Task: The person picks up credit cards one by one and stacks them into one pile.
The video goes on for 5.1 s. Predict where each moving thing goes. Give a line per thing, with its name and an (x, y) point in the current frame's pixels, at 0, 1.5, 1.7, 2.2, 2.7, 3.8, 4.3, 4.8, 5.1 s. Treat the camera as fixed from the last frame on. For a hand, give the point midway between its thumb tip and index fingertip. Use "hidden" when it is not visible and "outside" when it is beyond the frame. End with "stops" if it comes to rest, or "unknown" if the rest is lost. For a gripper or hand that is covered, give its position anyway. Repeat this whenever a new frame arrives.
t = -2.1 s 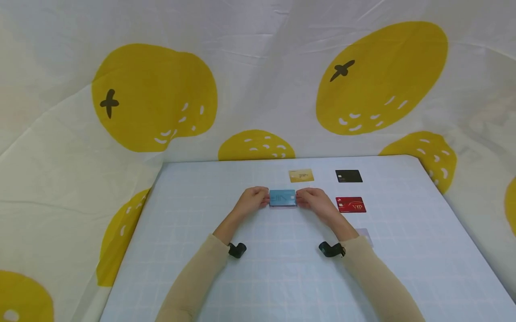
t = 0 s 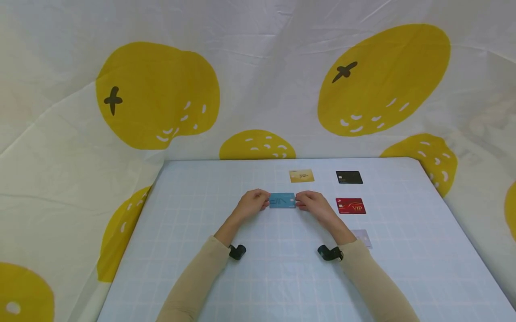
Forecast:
gold credit card: (302, 176) (301, 174) (302, 175) (302, 174) (302, 174) (299, 175) (295, 179) (288, 183) (286, 187)
left hand: (268, 196) (288, 175) (289, 176) (290, 177) (291, 175) (285, 170) (278, 168) (272, 174) (271, 178)
right hand: (297, 197) (311, 173) (310, 173) (310, 174) (312, 172) (313, 171) (310, 175) (303, 178) (302, 182)

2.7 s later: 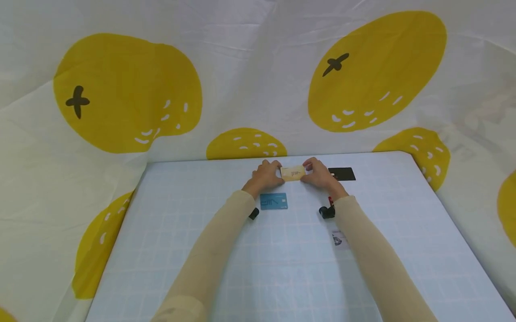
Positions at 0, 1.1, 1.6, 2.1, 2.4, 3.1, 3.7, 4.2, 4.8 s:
gold credit card: (293, 174) (290, 175) (286, 180) (279, 184) (277, 188) (273, 197) (273, 200) stops
left hand: (282, 175) (276, 169) (268, 168) (262, 175) (260, 180) (257, 191) (258, 193) (261, 195) (262, 198)
right hand: (303, 171) (305, 170) (302, 174) (294, 178) (293, 182) (289, 190) (288, 194) stops

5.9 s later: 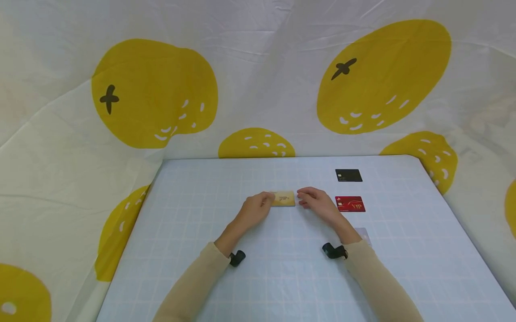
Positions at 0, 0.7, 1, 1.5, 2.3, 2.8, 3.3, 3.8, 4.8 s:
left hand: (273, 196) (295, 214) (310, 224) (335, 237) (344, 240) stops
right hand: (298, 194) (326, 201) (344, 209) (367, 226) (366, 237) (367, 237) (367, 237) (366, 237) (367, 230)

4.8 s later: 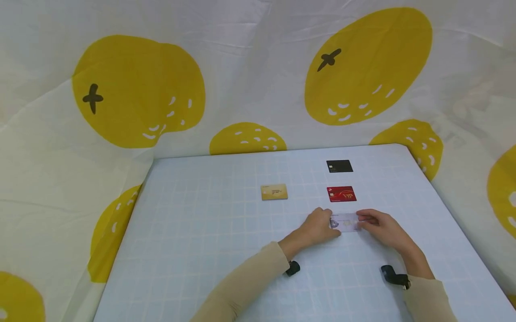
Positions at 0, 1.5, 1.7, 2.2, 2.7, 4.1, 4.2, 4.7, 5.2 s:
pale lavender credit card: (345, 223) (297, 198) (286, 193) (272, 189) stops
left hand: (338, 227) (288, 198) (276, 192) (261, 185) (260, 183) (261, 187) (260, 187) (265, 185) (285, 184)
right hand: (358, 220) (316, 196) (305, 190) (290, 186) (287, 188) (287, 189) (287, 189) (295, 189) (314, 187)

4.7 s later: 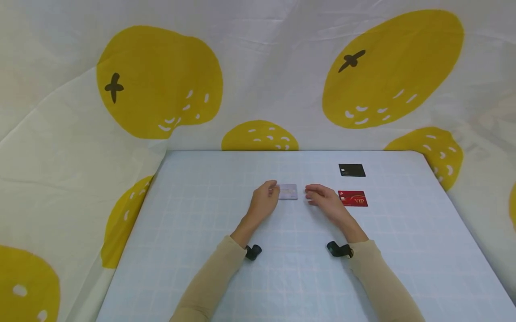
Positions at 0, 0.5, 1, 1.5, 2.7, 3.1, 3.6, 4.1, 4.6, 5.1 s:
red VIP credit card: (353, 199) (353, 199) (353, 199) (353, 199) (355, 198) (355, 198) (356, 198) (355, 198) (349, 198) (334, 192)
left hand: (277, 184) (297, 185) (324, 191) (338, 197) (341, 193) (338, 192) (340, 193) (340, 196) (333, 193) (317, 187)
right hand: (307, 190) (326, 189) (351, 186) (370, 185) (371, 190) (371, 190) (371, 190) (371, 189) (368, 189) (355, 186)

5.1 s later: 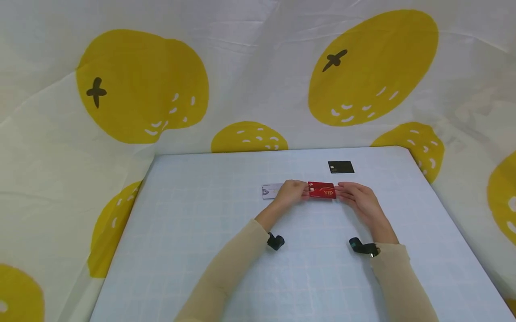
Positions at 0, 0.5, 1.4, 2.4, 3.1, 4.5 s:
red VIP credit card: (322, 190) (300, 187) (275, 187) (274, 190) stops
left hand: (306, 185) (286, 182) (261, 185) (260, 186) (260, 187) (309, 165)
right hand: (343, 183) (320, 180) (295, 180) (292, 183) (291, 183) (340, 164)

